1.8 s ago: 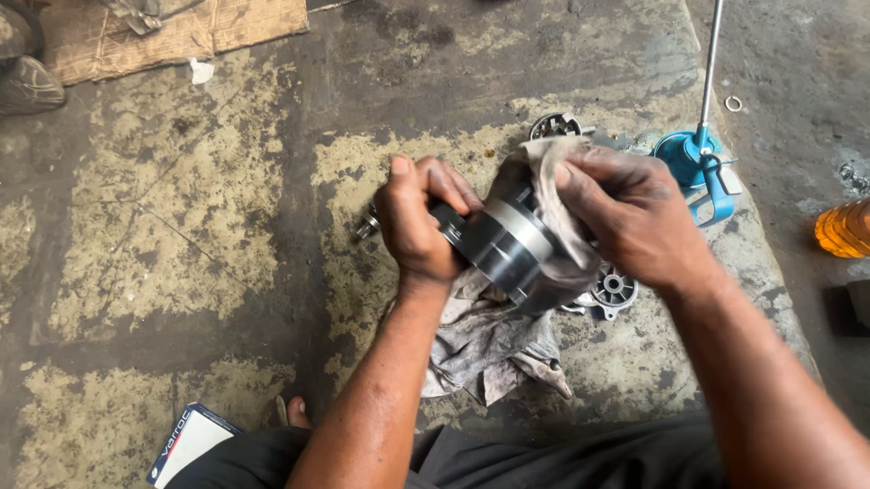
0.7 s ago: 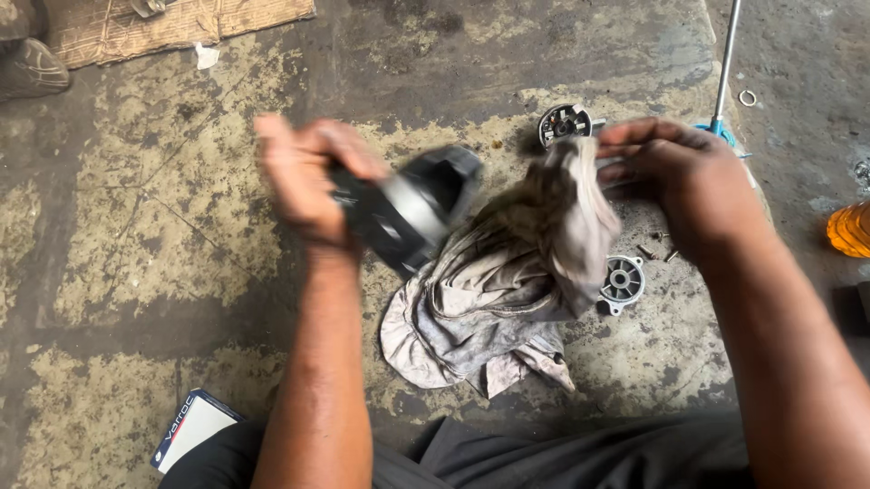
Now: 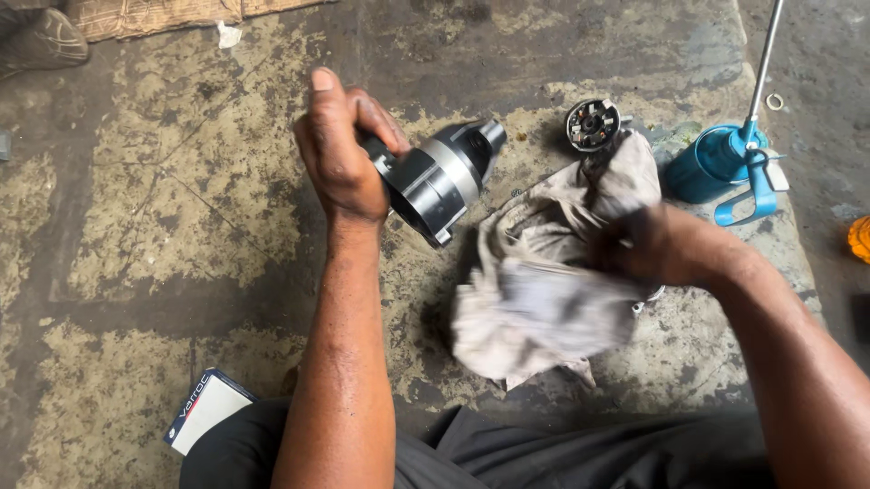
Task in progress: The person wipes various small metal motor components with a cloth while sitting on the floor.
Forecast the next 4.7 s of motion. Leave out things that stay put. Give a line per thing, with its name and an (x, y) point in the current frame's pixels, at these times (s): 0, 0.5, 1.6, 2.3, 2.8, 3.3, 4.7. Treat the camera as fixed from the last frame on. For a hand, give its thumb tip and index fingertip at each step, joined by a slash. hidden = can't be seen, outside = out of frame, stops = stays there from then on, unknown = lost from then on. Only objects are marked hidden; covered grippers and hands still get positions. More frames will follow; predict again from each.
black conical motor housing with silver band: (440, 177) (446, 182) (559, 328) (527, 293) (539, 251) (520, 205) hidden
stained grey cloth rag: (557, 272) (572, 282) (613, 368) (549, 384) (566, 309) (535, 322) (558, 294)
left hand: (309, 79)/(381, 140) (328, 75)/(393, 142) (602, 223)/(580, 277) (490, 156)/(548, 196) (430, 106)/(512, 152) (355, 113)/(446, 123) (534, 144)/(544, 150)
right hand: (595, 243)/(592, 248) (626, 333)/(616, 341) (551, 381)/(524, 340) (536, 362)/(510, 325) (591, 236)/(585, 201) (531, 289)/(550, 210) (527, 283)/(550, 234)

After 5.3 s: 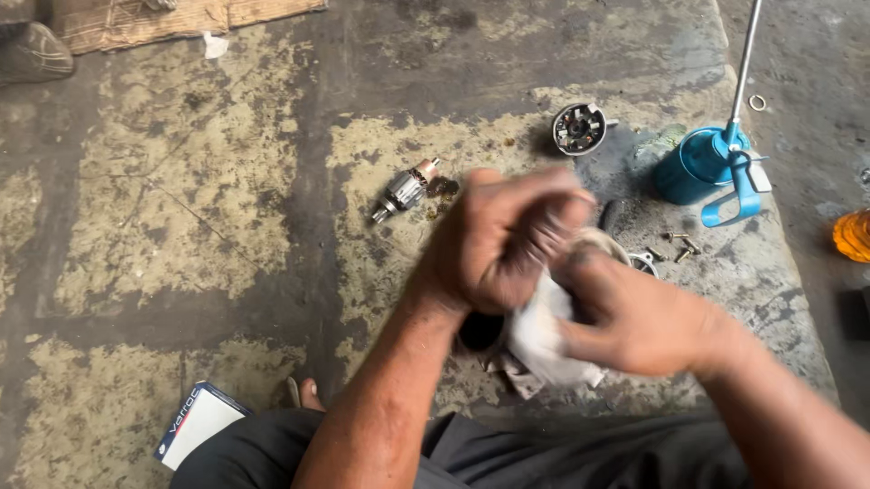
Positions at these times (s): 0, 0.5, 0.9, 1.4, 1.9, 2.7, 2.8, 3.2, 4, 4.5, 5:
black conical motor housing with silver band: (484, 326) (571, 212) (524, 203) (450, 142) (574, 284) (588, 288) (579, 266) (515, 212) (490, 147) (469, 103) (483, 112)
stained grey cloth rag: (544, 326) (541, 351) (574, 304) (560, 275) (608, 273) (603, 254) (630, 236) (573, 280) (577, 252) (541, 252) (546, 248)
left hand: (573, 226)/(583, 228) (607, 272)/(630, 171) (486, 189)/(542, 111) (363, 103)/(437, 47) (582, 174)/(591, 242) (560, 172)/(618, 182) (573, 172)/(599, 217) (455, 136)/(543, 148) (403, 138)/(457, 77) (375, 103)/(441, 84) (414, 103)/(455, 139)
right hand: (561, 292)/(549, 262) (585, 265)/(581, 242) (606, 214)/(595, 190) (552, 302)/(548, 257) (597, 231)/(586, 204) (619, 190)/(608, 182) (715, 115)/(687, 147) (590, 229)/(584, 201) (635, 164)/(619, 162) (547, 265)/(531, 223) (538, 251)/(526, 219)

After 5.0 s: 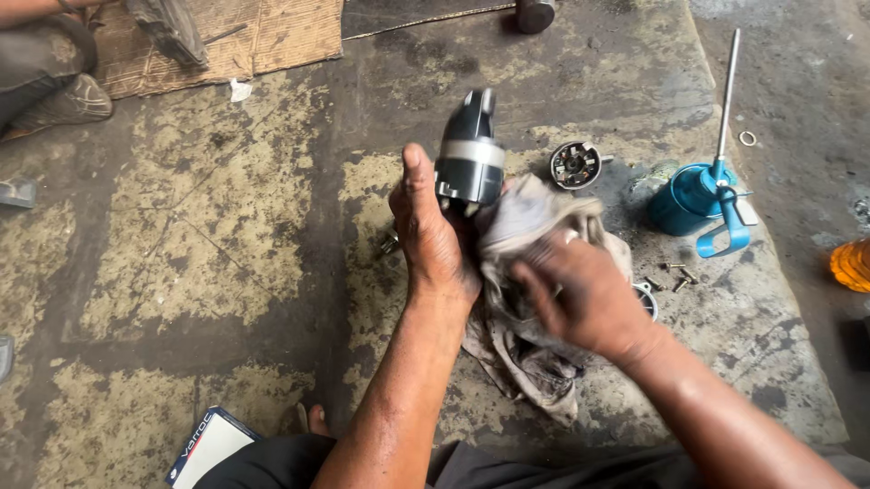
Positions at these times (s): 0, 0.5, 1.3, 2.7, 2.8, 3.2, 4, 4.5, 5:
black conical motor housing with silver band: (470, 156) (513, 163) (499, 157) (542, 199) (537, 191) (480, 169) (574, 229) (623, 256) (529, 256)
stained grey cloth rag: (533, 278) (558, 266) (565, 278) (565, 306) (570, 298) (555, 257) (556, 319) (552, 306) (531, 314)
left hand: (407, 152)/(447, 179) (484, 178)/(458, 183) (421, 164)/(464, 150) (472, 187)/(502, 172) (478, 172)/(508, 175) (417, 186)/(468, 180) (510, 203)/(538, 158) (514, 274)/(549, 251) (494, 209)/(475, 227)
right hand: (525, 282)/(514, 251) (549, 249)/(540, 227) (591, 226)/(580, 206) (544, 259)/(553, 196) (553, 259)/(557, 205) (527, 275)/(537, 228) (602, 205)/(573, 190) (624, 194)/(605, 192) (570, 243)/(570, 189)

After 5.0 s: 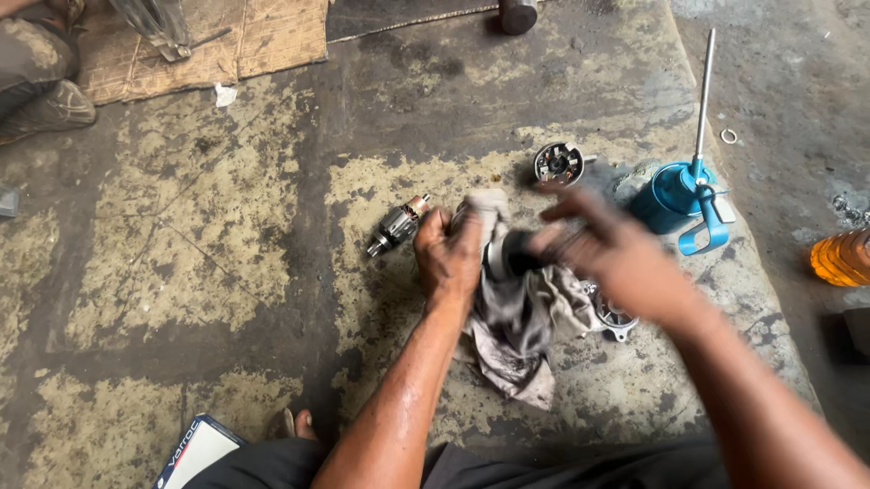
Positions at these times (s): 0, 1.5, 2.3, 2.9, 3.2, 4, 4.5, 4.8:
black conical motor housing with silver band: (514, 254) (606, 120) stops
stained grey cloth rag: (517, 312) (389, 334) (399, 334) stops
round metal motor end cap with brushes: (559, 164) (559, 164) (559, 164) (474, 242) (463, 227) (426, 212) (415, 215) (419, 216)
blue oil can with long spout: (676, 196) (676, 196) (676, 196) (676, 196) (675, 195) (620, 263) (646, 254) (652, 252)
left hand: (479, 208)/(461, 226) (428, 249)/(432, 226) (498, 276)/(492, 287) (453, 217)/(485, 206) (443, 209)/(482, 190) (398, 188)/(433, 170) (379, 189)/(432, 176) (373, 190)/(436, 175)
right hand: (552, 241)/(552, 188) (427, 266)/(420, 203) (542, 224)/(578, 153) (578, 232)/(646, 166) (676, 221)/(702, 213) (693, 194)/(672, 216) (731, 189)/(706, 227) (736, 180)/(716, 226)

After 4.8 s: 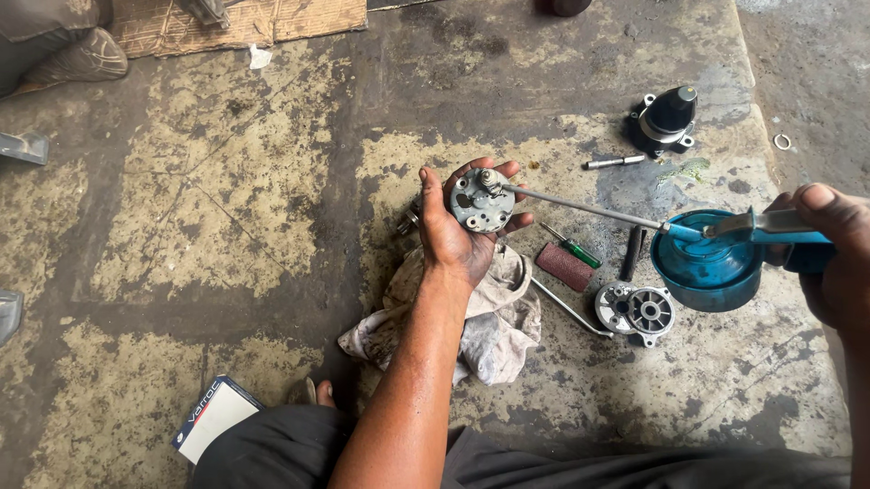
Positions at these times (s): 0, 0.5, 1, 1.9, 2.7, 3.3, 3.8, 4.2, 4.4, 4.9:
round metal motor end cap with brushes: (483, 200) (486, 223) (493, 229) (483, 177) (516, 188) (526, 179) (559, 195) (559, 193) (546, 201) (553, 225)
blue oil can with long spout: (707, 259) (727, 265) (738, 270) (730, 253) (723, 250) (737, 225) stops
left hand: (420, 170)/(486, 160) (422, 166)/(507, 177) (437, 165)/(513, 199) (434, 170)/(480, 160) (520, 187)/(505, 145) (482, 157)/(519, 138) (510, 187)/(538, 161) (530, 182)/(552, 153) (505, 173)/(554, 161) (521, 173)/(573, 181)
right hand: (808, 192)/(775, 238) (852, 201)/(813, 254) (851, 203)/(817, 253) (851, 186)/(822, 244) (813, 180)/(785, 212) (792, 221)/(805, 211) (552, 250)/(558, 228) (565, 230)/(613, 201) (554, 248)/(548, 218) (545, 253)/(553, 243)

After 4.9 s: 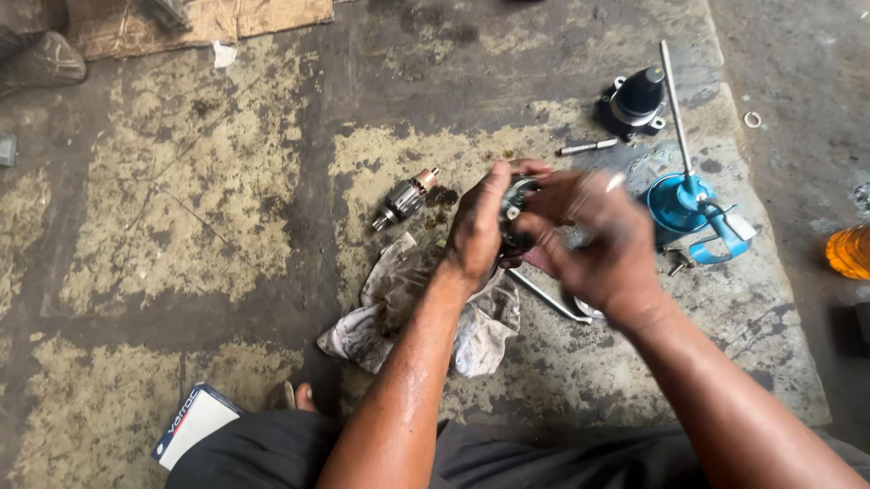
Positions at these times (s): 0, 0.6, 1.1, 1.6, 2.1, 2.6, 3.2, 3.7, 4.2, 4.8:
round metal motor end cap with brushes: (519, 211) (522, 226) (525, 255) (521, 200) (527, 185) (541, 175) (500, 189) (502, 191) (537, 175) (525, 213)
left hand: (481, 159)/(537, 164) (489, 169)/(543, 189) (501, 206)/(559, 189) (463, 171)/(537, 158) (488, 179)/(500, 151) (502, 178)/(512, 146) (464, 184)/(530, 175) (444, 183)/(498, 169) (480, 175)/(501, 135) (466, 157)/(543, 165)
right hand: (509, 239)/(517, 229) (553, 228)/(557, 223) (533, 246)/(523, 231) (527, 245)/(541, 161) (527, 219)/(535, 201) (546, 219)/(532, 191) (531, 236)/(509, 201) (531, 232)/(515, 187) (522, 238)/(550, 188) (598, 217)/(569, 188)

